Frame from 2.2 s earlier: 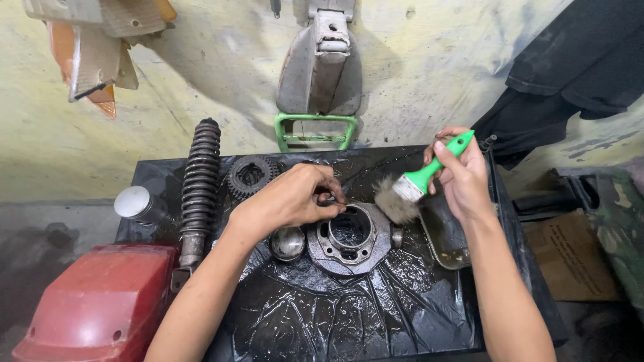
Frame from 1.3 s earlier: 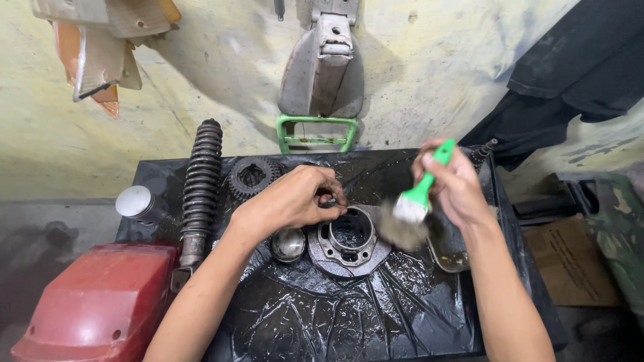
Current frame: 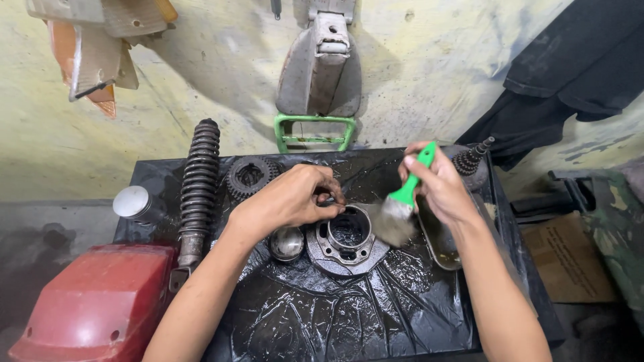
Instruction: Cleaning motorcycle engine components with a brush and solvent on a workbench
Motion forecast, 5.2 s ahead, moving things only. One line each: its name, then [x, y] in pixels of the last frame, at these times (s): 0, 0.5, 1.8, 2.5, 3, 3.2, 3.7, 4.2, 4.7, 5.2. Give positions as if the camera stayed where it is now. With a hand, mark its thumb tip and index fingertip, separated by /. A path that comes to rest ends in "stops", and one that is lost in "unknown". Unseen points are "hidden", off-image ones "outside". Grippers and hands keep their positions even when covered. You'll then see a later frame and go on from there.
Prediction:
green-handled paintbrush: [406, 193] [412, 184] [410, 186] [429, 183] [427, 256] [391, 284] [402, 295] [423, 294] [450, 275] [388, 318]
right hand: [408, 159]/[409, 150] [423, 150]/[427, 144] [420, 150]/[423, 142] [437, 149]/[455, 147] [459, 257]/[468, 243] [412, 290]/[415, 280] [428, 307]/[427, 291] [451, 324]/[441, 286] [475, 303]/[467, 282] [390, 354]/[399, 328]

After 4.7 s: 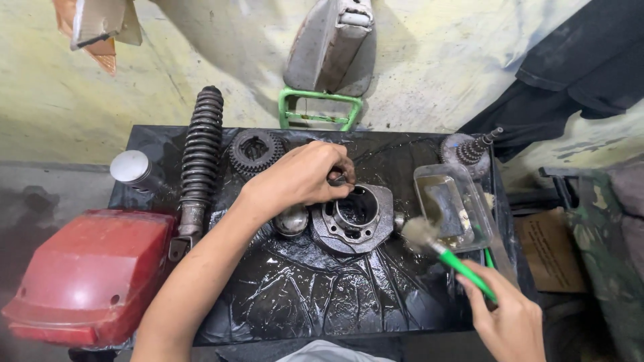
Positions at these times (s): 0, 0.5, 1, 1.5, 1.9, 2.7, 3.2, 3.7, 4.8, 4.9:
green-handled paintbrush: [449, 258] [384, 296] [336, 271] [410, 295] [416, 275] [445, 267] [436, 260] [425, 263] [409, 270] [403, 276]
right hand: [471, 286]/[465, 266] [384, 329]/[394, 307] [350, 299]/[346, 277] [429, 319]/[421, 292] [436, 295]/[429, 273] [462, 294]/[455, 267] [448, 285]/[449, 258] [441, 287]/[440, 256] [432, 291]/[421, 264] [428, 295]/[413, 270]

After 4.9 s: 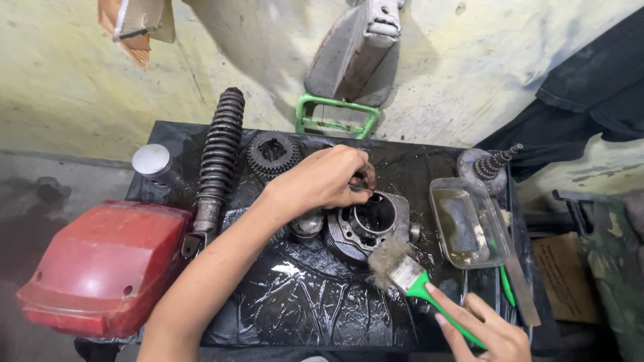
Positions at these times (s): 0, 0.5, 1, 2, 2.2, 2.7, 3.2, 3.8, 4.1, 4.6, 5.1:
green-handled paintbrush: [421, 288] [442, 281] [432, 294] [424, 288] [456, 277] [424, 283] [443, 247] [448, 267] [439, 235] [455, 249] [437, 227]
right hand: [445, 310]/[432, 282] [466, 301]/[454, 271] [478, 308]/[440, 286] [446, 309]/[433, 277] [471, 300]/[466, 271] [445, 304]/[434, 273] [458, 270]/[453, 242] [470, 294]/[455, 264] [457, 265]/[448, 238] [480, 277]/[460, 245] [453, 254]/[443, 225]

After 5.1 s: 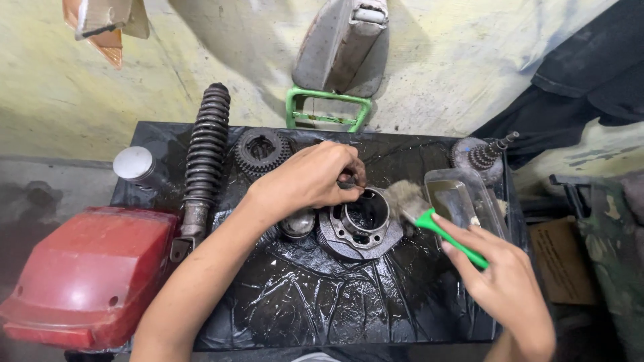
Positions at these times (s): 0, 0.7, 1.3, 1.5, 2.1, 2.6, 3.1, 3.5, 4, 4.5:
green-handled paintbrush: [431, 221] [427, 220] [437, 245] [422, 216] [436, 246] [435, 256] [435, 269] [427, 279] [431, 272] [436, 261]
right hand: [448, 249]/[437, 219] [445, 252]/[433, 222] [458, 275]/[442, 244] [438, 247]/[427, 212] [454, 275]/[439, 238] [455, 289]/[445, 249] [459, 304]/[449, 264] [452, 313]/[438, 281] [454, 306]/[441, 269] [455, 287]/[443, 254]

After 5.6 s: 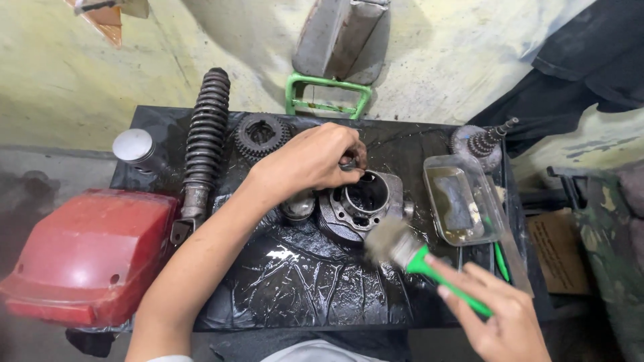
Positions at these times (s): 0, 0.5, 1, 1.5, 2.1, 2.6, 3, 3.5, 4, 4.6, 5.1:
green-handled paintbrush: [422, 263] [411, 278] [430, 268] [407, 279] [434, 242] [463, 208] [449, 162] [438, 158] [424, 171] [438, 168] [428, 170]
right hand: [446, 297]/[435, 265] [435, 304]/[418, 271] [453, 297]/[445, 270] [427, 286]/[419, 278] [466, 240]/[457, 238] [498, 197]/[490, 204] [485, 138]/[471, 145] [466, 125]/[451, 136] [446, 137]/[436, 146] [465, 134]/[453, 143] [450, 136]/[440, 146]

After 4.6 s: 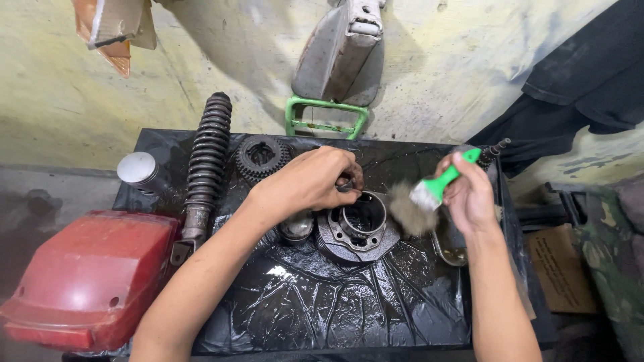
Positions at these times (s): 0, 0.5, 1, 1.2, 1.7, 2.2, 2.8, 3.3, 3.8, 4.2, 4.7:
green-handled paintbrush: [434, 188] [424, 190] [433, 173] [427, 197] [427, 188] [431, 189] [419, 205] [429, 192] [436, 184] [436, 184] [428, 193]
right hand: [459, 156]/[448, 164] [444, 157]/[435, 167] [465, 150]/[452, 156] [447, 161]/[438, 171] [452, 157]/[443, 160] [457, 158]/[447, 165] [434, 169]/[427, 179] [448, 158]/[443, 163] [462, 155]/[455, 162] [461, 154]/[453, 161] [447, 159]/[439, 167]

